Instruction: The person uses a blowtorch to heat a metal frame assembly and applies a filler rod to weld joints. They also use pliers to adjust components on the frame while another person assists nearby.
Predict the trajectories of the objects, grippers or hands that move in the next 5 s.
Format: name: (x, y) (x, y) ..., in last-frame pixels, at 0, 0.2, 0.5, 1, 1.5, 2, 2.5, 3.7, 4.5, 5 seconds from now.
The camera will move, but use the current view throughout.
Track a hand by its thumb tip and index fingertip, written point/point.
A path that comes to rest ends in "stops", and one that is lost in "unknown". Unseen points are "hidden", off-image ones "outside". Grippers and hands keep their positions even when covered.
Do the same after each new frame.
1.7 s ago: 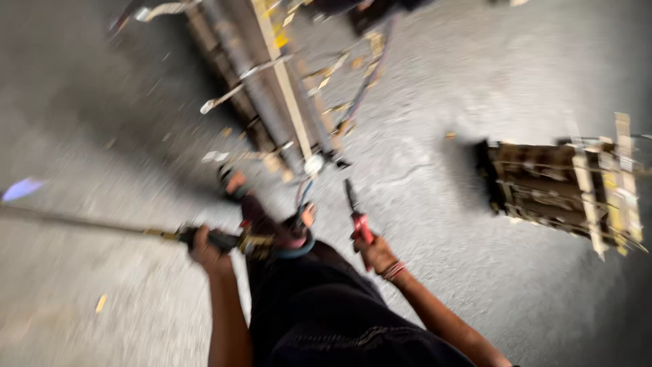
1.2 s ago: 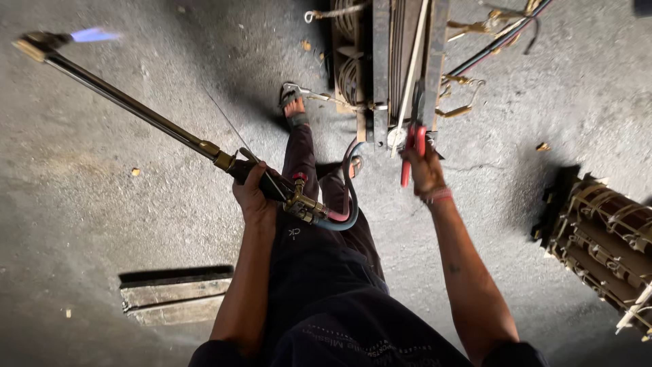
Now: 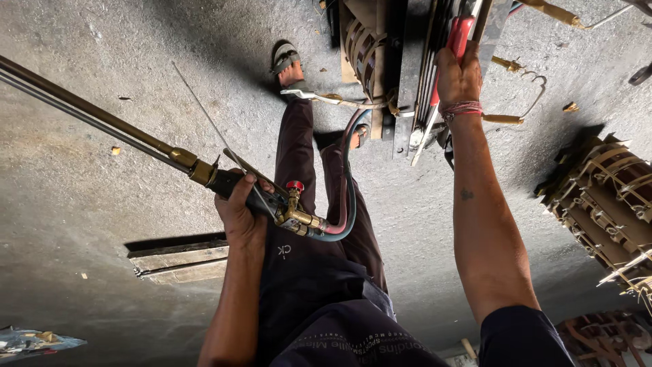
brass gas blowtorch: (178, 158) (178, 159) (179, 161) (179, 162) (175, 163) (177, 165) (180, 161) (185, 170) stops
red-handled pliers: (459, 33) (462, 32) (459, 33) (462, 29) (458, 23) (448, 25) (454, 17) (461, 17) (456, 19) (440, 36)
right hand: (445, 49)/(459, 41) (447, 52)/(460, 43) (449, 55)/(450, 44) (452, 49)/(472, 31) (444, 47)/(476, 22) (429, 48)/(466, 20) (438, 48)/(465, 14) (447, 43)/(464, 31) (442, 40)/(481, 19) (415, 50)/(478, 36)

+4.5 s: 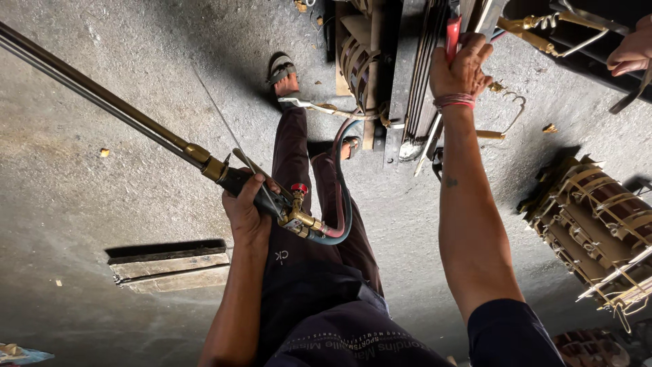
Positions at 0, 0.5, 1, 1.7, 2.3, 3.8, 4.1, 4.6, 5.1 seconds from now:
brass gas blowtorch: (194, 154) (196, 153) (191, 157) (190, 189) (186, 181) (185, 160) (190, 153) (188, 150) (187, 144)
red-handled pliers: (452, 31) (437, 46) (420, 66) (434, 50) (401, 68) (390, 45) (390, 48) (400, 54) (401, 59)
thin metal filler rod: (236, 141) (236, 139) (233, 144) (229, 173) (228, 162) (232, 144) (241, 145) (234, 137) (232, 129)
left hand: (261, 174)/(255, 172) (261, 173)/(254, 171) (259, 177)/(253, 176) (257, 206)/(246, 200) (257, 199)/(249, 195) (259, 183)/(249, 180) (263, 179)/(254, 175) (260, 176)/(251, 173) (259, 171)/(249, 168)
right hand: (439, 49)/(474, 32) (414, 57)/(471, 47) (396, 75)/(441, 71) (413, 62)/(458, 59) (384, 74)/(420, 72) (381, 59)/(381, 57) (379, 56)/(380, 57) (385, 64)/(400, 64) (390, 72)/(391, 74)

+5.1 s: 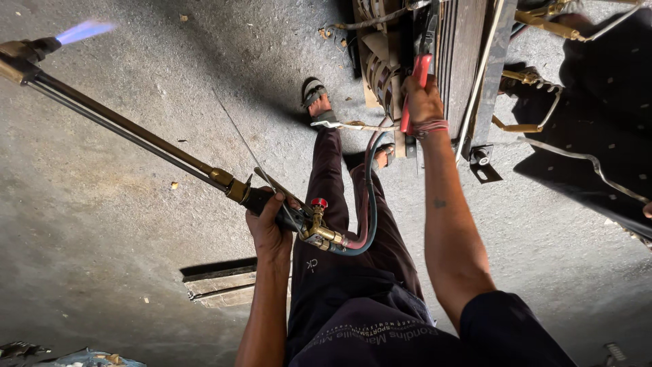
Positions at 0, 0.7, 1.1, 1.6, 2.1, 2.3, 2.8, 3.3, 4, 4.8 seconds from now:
brass gas blowtorch: (219, 177) (223, 177) (219, 192) (244, 208) (245, 217) (246, 222) (243, 217) (238, 198) (230, 176) (247, 175)
red-handled pliers: (421, 67) (422, 121) (435, 168) (442, 279) (422, 322) (429, 301) (448, 200) (473, 92) (475, 102) (444, 86)
thin metal filler rod: (256, 160) (265, 168) (262, 179) (302, 222) (289, 206) (290, 208) (293, 219) (282, 190) (285, 195) (281, 170)
small metal strip offcut: (419, 5) (442, 58) (457, 105) (459, 241) hidden hidden hidden hidden hidden hidden
left hand: (282, 195)/(274, 192) (286, 195)/(278, 192) (283, 204)/(276, 203) (301, 217)/(296, 213) (301, 216)/(296, 210) (304, 220)/(299, 214) (302, 219)/(295, 214) (295, 207)/(290, 205) (291, 193)/(282, 191) (309, 205)/(300, 197)
right hand: (409, 82)/(413, 83) (410, 137)/(406, 131) (422, 187)/(418, 173) (431, 271)/(432, 266) (420, 301)/(411, 306) (421, 290)/(419, 293) (437, 211)/(448, 201) (460, 107)/(494, 96) (452, 120)/(484, 93) (345, 213)/(336, 210)

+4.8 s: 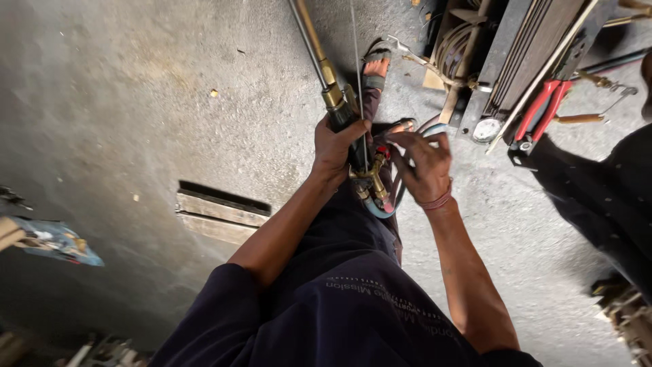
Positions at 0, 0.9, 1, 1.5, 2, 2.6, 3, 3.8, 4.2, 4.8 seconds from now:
brass gas blowtorch: (326, 73) (308, 109) (308, 116) (289, 121) (287, 121) (285, 119) (284, 116) (305, 99) (346, 107) (357, 105)
thin metal filler rod: (359, 82) (437, 107) (391, 37) outside outside outside outside (526, 190) (521, 190) (521, 203)
left hand: (367, 127)/(360, 120) (348, 140)/(349, 140) (345, 145)/(342, 143) (334, 160)/(333, 156) (331, 158)/(332, 153) (329, 156)/(328, 153) (329, 152)/(329, 152) (338, 144)/(335, 141) (363, 159)/(361, 153) (368, 158)/(364, 152)
right hand: (395, 154)/(391, 142) (432, 89)/(448, 90) (447, 51)/(477, 48) outside outside outside outside (536, 219)/(542, 233) (523, 205)/(525, 217) (522, 209)/(519, 219)

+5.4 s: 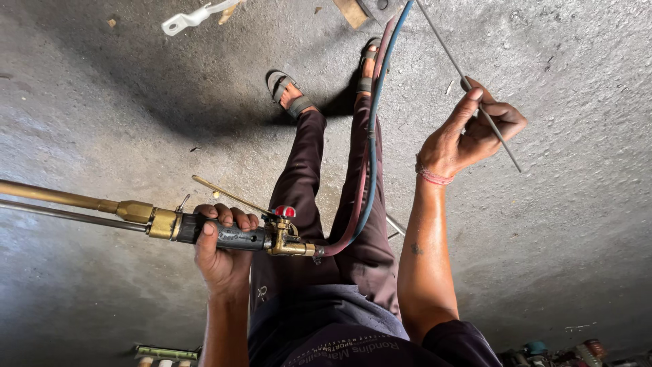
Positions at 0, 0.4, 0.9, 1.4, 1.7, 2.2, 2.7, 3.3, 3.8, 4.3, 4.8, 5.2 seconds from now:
brass gas blowtorch: (132, 213) (137, 209) (140, 208) (148, 205) (157, 189) (168, 163) (182, 146) (179, 133) (183, 127) stops
thin metal filler rod: (467, 84) (472, 82) (479, 87) (506, 127) (502, 104) outside outside outside outside outside outside outside
left hand: (210, 228)/(213, 217) (215, 225)/(215, 214) (217, 222)/(218, 213) (225, 223)/(223, 208) (227, 220)/(223, 203) (224, 209)/(217, 196) (228, 197)/(225, 189) (223, 188)/(222, 180) (226, 182)/(228, 178) (227, 183)/(232, 180) (222, 183)/(232, 177) (224, 179)/(228, 171)
right hand: (478, 95)/(485, 110) (492, 100)/(497, 111) (499, 105)/(504, 115) (531, 152)/(531, 161) (540, 150)/(543, 158) (455, 39)/(479, 53) outside outside outside outside outside outside

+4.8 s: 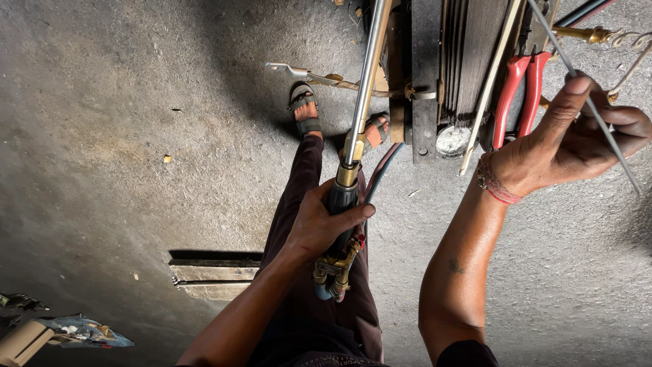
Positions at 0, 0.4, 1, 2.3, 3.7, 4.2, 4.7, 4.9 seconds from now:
thin metal filler rod: (576, 79) (570, 75) (572, 73) (565, 67) (555, 43) (564, 49) (573, 52) (567, 52)
left hand: (372, 213)/(360, 206) (375, 211)/(363, 201) (378, 209)/(365, 202) (379, 204)/(367, 199) (384, 206)/(368, 202) (381, 205)/(366, 200) stops
right hand: (580, 88)/(593, 114) (577, 80)/(586, 107) (576, 78)/(582, 108) (569, 70)/(580, 98) (558, 38)/(572, 69) (560, 34)/(574, 69) stops

